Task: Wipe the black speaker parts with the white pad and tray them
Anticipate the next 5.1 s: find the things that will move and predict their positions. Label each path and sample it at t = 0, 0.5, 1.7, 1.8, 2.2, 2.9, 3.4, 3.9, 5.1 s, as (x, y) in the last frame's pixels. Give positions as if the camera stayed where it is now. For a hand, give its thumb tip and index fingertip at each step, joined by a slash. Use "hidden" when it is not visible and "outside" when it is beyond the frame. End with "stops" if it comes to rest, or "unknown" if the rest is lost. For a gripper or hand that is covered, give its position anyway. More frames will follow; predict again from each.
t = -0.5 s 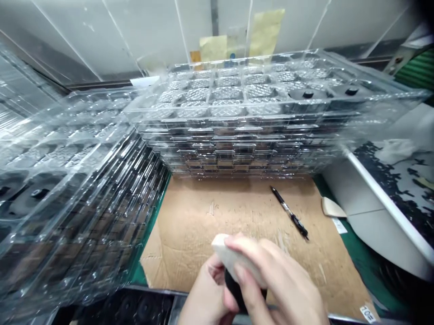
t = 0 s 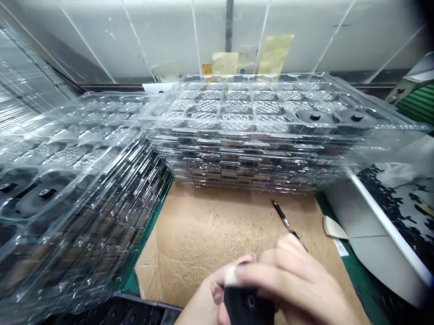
black oval speaker part: (238, 295) (242, 280) (229, 324) (231, 305) outside outside (238, 305) (217, 281) outside
white wedge-shaped pad: hidden (227, 262) (233, 311) outside outside outside outside (252, 282) outside

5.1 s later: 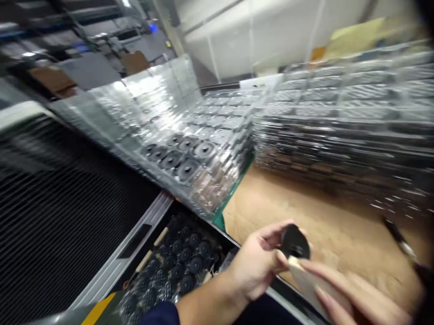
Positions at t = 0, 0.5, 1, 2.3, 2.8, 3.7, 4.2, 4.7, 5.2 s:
black oval speaker part: (295, 246) (324, 268) (331, 290) (300, 247) (298, 248) (315, 287) (313, 283) (308, 264) (294, 257)
white wedge-shaped pad: (311, 284) (344, 255) (337, 252) (328, 231) (352, 258) (327, 253) (323, 245) stops
left hand: (306, 266)/(299, 225) (346, 282)/(338, 242) (349, 288)/(358, 270) (307, 251)/(305, 229) (302, 252)/(297, 224) (328, 279)/(338, 269) (305, 263)/(333, 259) (305, 263)/(311, 239) (285, 256)/(298, 231)
right hand: (318, 273)/(305, 252) (402, 308)/(363, 266) (402, 292)/(363, 265) (355, 251)/(331, 233) (371, 270)/(354, 240) (365, 274)/(324, 252) (340, 249)/(333, 233) (325, 289)/(328, 243) outside/(377, 316)

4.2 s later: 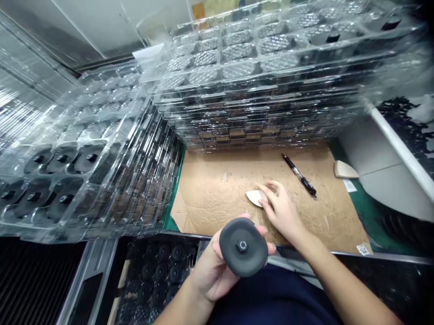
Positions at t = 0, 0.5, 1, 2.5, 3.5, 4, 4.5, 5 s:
black oval speaker part: (243, 246) (240, 230) (226, 233) outside (290, 19) (281, 50) stops
left hand: (224, 243)/(248, 219) (227, 240)/(235, 207) (205, 250)/(220, 209) unknown
right hand: (263, 197)/(257, 186) (247, 252)/(242, 208) (287, 249)/(285, 239) unknown

